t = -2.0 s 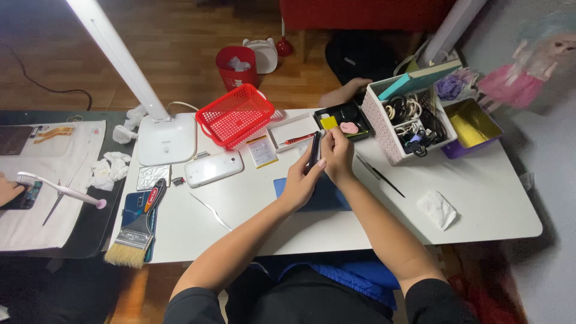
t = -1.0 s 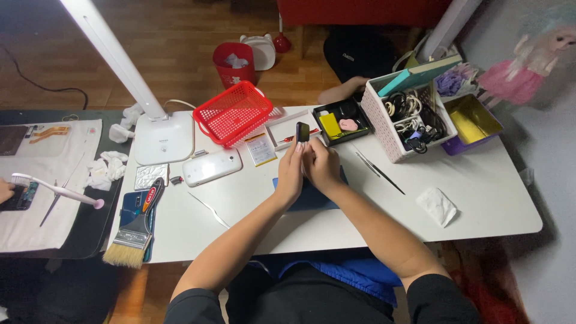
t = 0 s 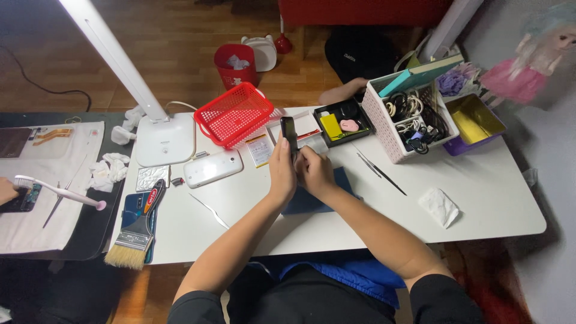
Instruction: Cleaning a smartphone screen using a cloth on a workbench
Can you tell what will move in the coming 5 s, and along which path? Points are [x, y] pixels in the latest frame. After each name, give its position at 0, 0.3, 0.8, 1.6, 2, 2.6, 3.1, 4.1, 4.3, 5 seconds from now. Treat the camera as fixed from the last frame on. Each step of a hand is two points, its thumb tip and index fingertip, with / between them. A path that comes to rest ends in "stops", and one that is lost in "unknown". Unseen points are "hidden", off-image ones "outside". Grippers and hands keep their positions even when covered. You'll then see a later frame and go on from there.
black smartphone: [290, 140] [293, 141] [299, 143] [312, 147] [291, 142] [312, 149] [289, 141] [298, 139] [310, 148] [306, 140]
small white wipe: [315, 140] [310, 144] [301, 153] [317, 137] [318, 136] [319, 134] [313, 139] [300, 150] [317, 138] hidden
left hand: [285, 142]/[286, 126] [278, 140]/[289, 122] [294, 148]/[300, 135] [313, 151]/[315, 133] [285, 144]/[290, 136] [321, 156]/[316, 137] [285, 141]/[284, 124] [298, 147]/[292, 128] [318, 155]/[312, 133] [308, 151]/[302, 128]
right hand: [300, 155]/[304, 165] [298, 158]/[304, 171] [306, 147]/[309, 157] [323, 135]/[322, 143] [300, 149]/[306, 158] [325, 132]/[325, 137] [300, 158]/[300, 166] [303, 151]/[307, 162] [321, 138]/[320, 144] [313, 145]/[315, 156]

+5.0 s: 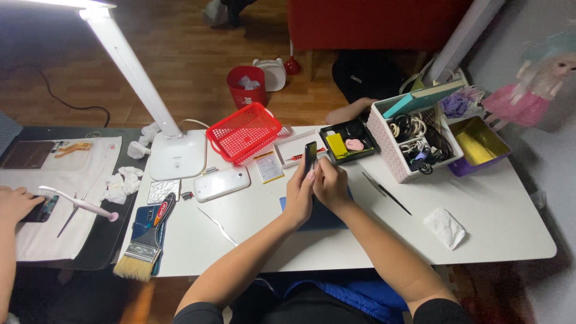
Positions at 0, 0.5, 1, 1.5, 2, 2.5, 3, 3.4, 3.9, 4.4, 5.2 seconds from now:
black smartphone: [311, 159] [304, 158] [321, 170] [303, 159] [311, 162] [324, 177] [320, 171] [319, 169] [311, 161] [309, 160] [298, 155]
small white wipe: hidden hidden [328, 151] [304, 175] [310, 170] [334, 151] [328, 150] [328, 151] [313, 166] [304, 174] hidden
left hand: [312, 170]/[307, 148] [304, 165]/[299, 148] [325, 177]/[320, 154] [296, 166]/[300, 152] [309, 171]/[309, 151] [331, 186]/[326, 160] [323, 179]/[319, 156] [325, 179]/[318, 153] [311, 173]/[309, 150] [305, 170]/[306, 147] [298, 164]/[293, 141]
right hand: [318, 163]/[319, 175] [306, 174]/[308, 181] [336, 150]/[333, 156] [308, 172]/[311, 184] [313, 168]/[313, 180] [345, 147]/[340, 154] [335, 150]/[331, 158] [334, 154]/[330, 159] [319, 163]/[317, 170] [306, 172]/[308, 179] [308, 168]/[311, 182]

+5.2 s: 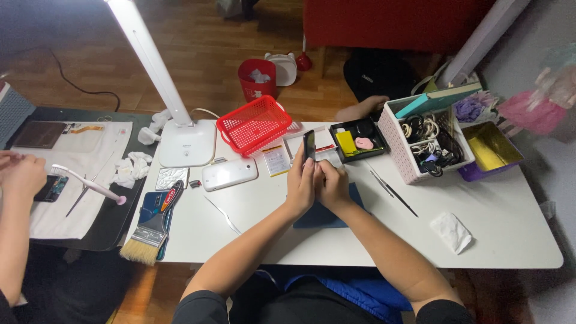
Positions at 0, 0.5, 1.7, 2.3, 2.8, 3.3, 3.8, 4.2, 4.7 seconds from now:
black smartphone: [310, 149] [302, 152] [305, 154] [302, 248] [325, 267] [330, 212] [333, 204] [329, 206] [329, 206]
left hand: [308, 158]/[305, 135] [293, 151]/[296, 133] [302, 178]/[297, 146] [292, 263]/[300, 237] [310, 243]/[345, 246] [285, 191]/[311, 192] [283, 196]/[286, 185] [284, 223]/[279, 204] [305, 233]/[299, 211]
right hand: [318, 164]/[320, 177] [309, 172]/[313, 187] [315, 159]/[317, 171] [348, 205]/[333, 191] [362, 229]/[350, 209] [370, 195]/[357, 189] [363, 195]/[360, 190] [356, 208]/[369, 186] [360, 223]/[366, 200]

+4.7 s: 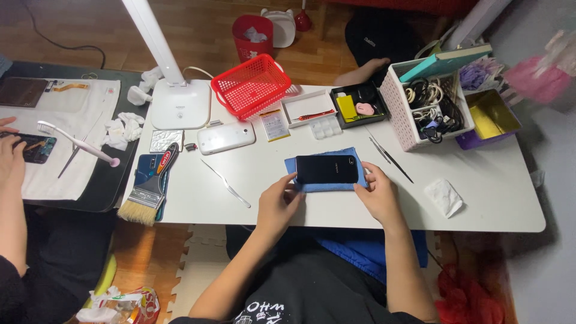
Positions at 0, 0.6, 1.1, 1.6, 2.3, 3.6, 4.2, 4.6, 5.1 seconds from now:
black smartphone: [327, 169] [324, 166] [319, 169] [319, 169] [317, 167] [316, 176] [315, 174] [316, 162] [316, 162]
blue cloth: [326, 172] [323, 172] [318, 183] stops
left hand: [302, 195]/[296, 174] [288, 171]/[282, 167] [279, 171]/[270, 167] [287, 178]/[289, 149] [287, 185]/[286, 148] stops
right hand: [356, 187]/[364, 164] [360, 175]/[356, 164] [342, 204]/[351, 171] [335, 192]/[335, 152] [331, 189]/[326, 144] [320, 173]/[317, 167] [322, 167]/[313, 165] [328, 155]/[317, 151] [321, 161]/[312, 155]

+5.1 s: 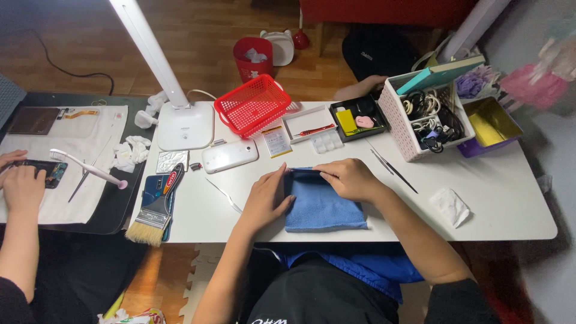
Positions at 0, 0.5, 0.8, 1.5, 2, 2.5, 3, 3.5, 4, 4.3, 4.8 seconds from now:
black smartphone: [319, 175] [319, 188] [321, 192] [322, 191] [323, 192] [322, 192] [322, 192] [322, 192] [322, 192] [323, 185] [324, 184]
left hand: [291, 198]/[286, 162] [290, 201]/[287, 165] [288, 202]/[290, 168] [297, 207]/[297, 174] [297, 207]/[297, 176] [298, 208]/[296, 175] [300, 210]/[294, 173] [303, 211]/[294, 178] [308, 214]/[295, 173] [307, 210]/[292, 168] [303, 210]/[293, 166]
right hand: [323, 173]/[314, 168] [324, 198]/[315, 191] [322, 205]/[314, 199] [322, 207]/[321, 180] [330, 210]/[338, 175] [332, 213]/[344, 175] [335, 201]/[343, 175] [333, 203]/[342, 176] [333, 202]/[348, 170] [335, 191]/[352, 162] [345, 188]/[352, 165]

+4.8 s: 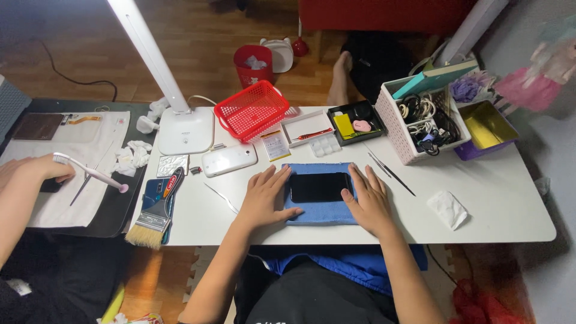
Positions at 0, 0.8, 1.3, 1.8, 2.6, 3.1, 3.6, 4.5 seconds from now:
folded white tissue: [447, 210] [447, 210] [447, 210] [447, 210] [420, 224] [359, 191] [295, 187] [329, 178]
left hand: [301, 213]/[291, 169] [301, 215]/[291, 170] [301, 217]/[291, 170] [302, 216]/[293, 170] [299, 215]/[290, 171] [299, 219]/[288, 173] [296, 214]/[291, 174] [303, 213]/[297, 179]
right hand: [342, 191]/[349, 168] [343, 190]/[351, 167] [343, 189]/[353, 166] [384, 185]/[384, 176] [402, 240]/[420, 224] [368, 191]/[367, 182] [289, 207]/[293, 183] [317, 196]/[332, 174]

